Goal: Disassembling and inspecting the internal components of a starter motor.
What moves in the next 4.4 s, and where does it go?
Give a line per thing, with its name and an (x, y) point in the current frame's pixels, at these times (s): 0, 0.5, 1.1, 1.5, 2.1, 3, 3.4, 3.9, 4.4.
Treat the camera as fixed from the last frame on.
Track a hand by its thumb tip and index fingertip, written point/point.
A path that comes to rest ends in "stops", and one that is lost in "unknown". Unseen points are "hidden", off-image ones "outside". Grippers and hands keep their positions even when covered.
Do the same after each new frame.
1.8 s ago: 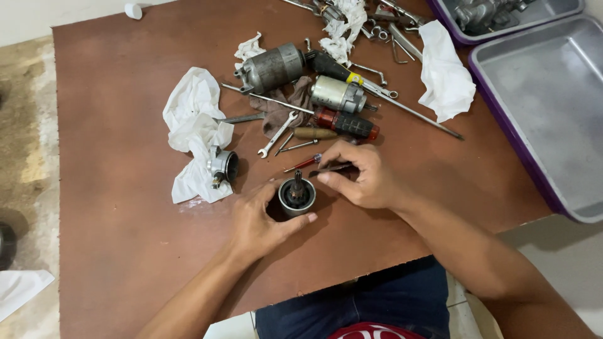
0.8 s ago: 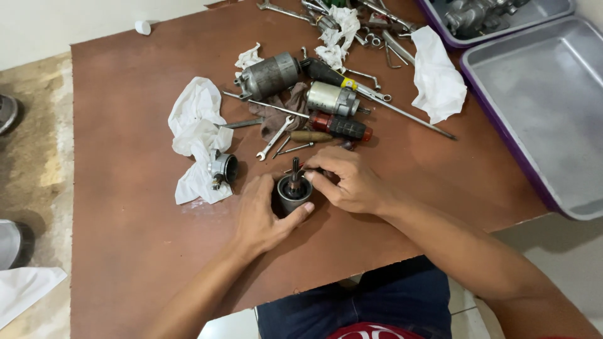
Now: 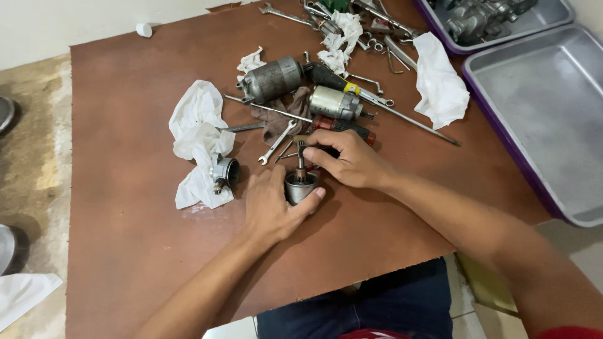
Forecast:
dark folded sandpaper strip: (322, 149) (318, 156) (320, 169) (324, 162) (325, 160) (330, 172) (327, 162) (330, 158) (325, 161)
left hand: (320, 195)/(291, 176) (329, 205)/(285, 135) (328, 206)/(295, 143) (327, 202)/(299, 145) (327, 204)/(303, 147) (328, 206)/(304, 149) (325, 201)/(298, 146) (325, 203)/(300, 146) (325, 202)/(295, 143)
right hand: (308, 151)/(305, 155) (304, 159)/(299, 162) (301, 177)/(307, 164) (303, 170)/(313, 158) (311, 172)/(315, 163) (308, 186)/(313, 175) (308, 175)/(315, 166) (315, 170)/(319, 160) (319, 165)/(313, 155)

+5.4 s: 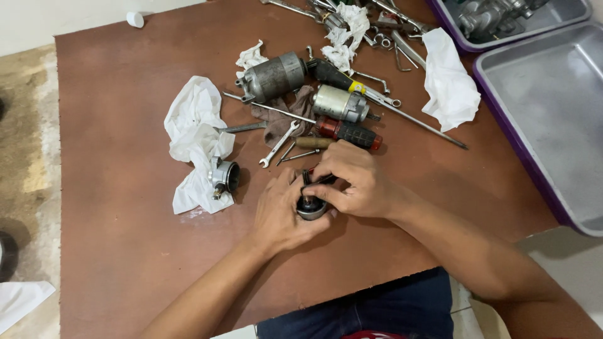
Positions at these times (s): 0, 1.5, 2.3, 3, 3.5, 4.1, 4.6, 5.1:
cylindrical motor housing with armature shaft: (312, 204) (319, 206) (340, 195) (323, 205) (321, 204) (319, 201) (316, 202) (310, 199)
dark folded sandpaper strip: (325, 180) (333, 172) (341, 163) (332, 188) (325, 160) (319, 166) (309, 169) hidden
left hand: (330, 217)/(318, 188) (338, 231)/(311, 155) (334, 225)/(322, 168) (333, 226)/(321, 184) (335, 224)/(319, 185) (336, 221)/(313, 183) (331, 218)/(309, 183) (325, 209)/(297, 180)
right hand: (304, 185)/(313, 180) (315, 187)/(318, 174) (329, 175)/(325, 171) (320, 201)/(314, 192) (327, 164)/(321, 144) (330, 158)/(320, 152) (307, 213)/(307, 191) (305, 207)/(304, 195)

